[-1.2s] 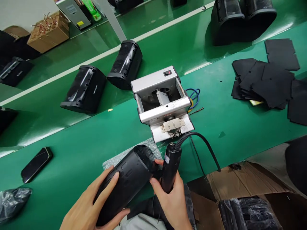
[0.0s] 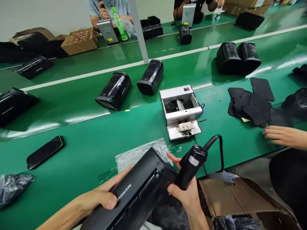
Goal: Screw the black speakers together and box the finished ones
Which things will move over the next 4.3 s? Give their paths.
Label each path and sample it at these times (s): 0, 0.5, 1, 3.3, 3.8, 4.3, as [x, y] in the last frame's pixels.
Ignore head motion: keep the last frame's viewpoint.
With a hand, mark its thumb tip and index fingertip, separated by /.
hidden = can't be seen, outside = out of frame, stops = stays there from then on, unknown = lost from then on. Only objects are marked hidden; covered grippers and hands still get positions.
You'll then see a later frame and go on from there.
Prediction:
black speaker: [132, 195] [135, 194] [136, 168] [143, 172] [134, 171] [137, 173]
black electric screwdriver: [190, 167] [192, 172] hidden [185, 162] [246, 89] hidden
left hand: [122, 194]/[140, 163] [133, 220]/[158, 170] [144, 157]/[154, 146] [153, 192]/[158, 152] [123, 171]/[123, 151] [109, 172]/[124, 160]
right hand: [168, 185]/[173, 160] [168, 177]/[178, 161] unknown

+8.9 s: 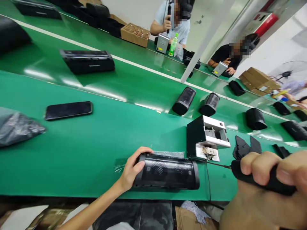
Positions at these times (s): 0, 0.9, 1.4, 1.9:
black electric screwdriver: [273, 177] hidden hidden outside
left hand: [143, 161]/[150, 154] [143, 165]/[152, 157] [141, 164]/[152, 158] [155, 175]/[161, 157]

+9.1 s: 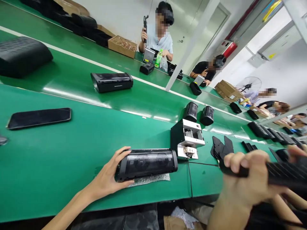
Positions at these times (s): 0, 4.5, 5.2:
black speaker: [146, 164] [155, 98] [155, 98]
black electric screwdriver: [264, 171] [217, 182] [252, 139]
black speaker: [24, 56] [132, 120] [150, 166]
left hand: [131, 175]/[130, 151] [106, 140]/[111, 117] [144, 187]/[153, 166]
right hand: [256, 154]/[250, 171] [212, 181]/[212, 167] [218, 135]/[234, 129]

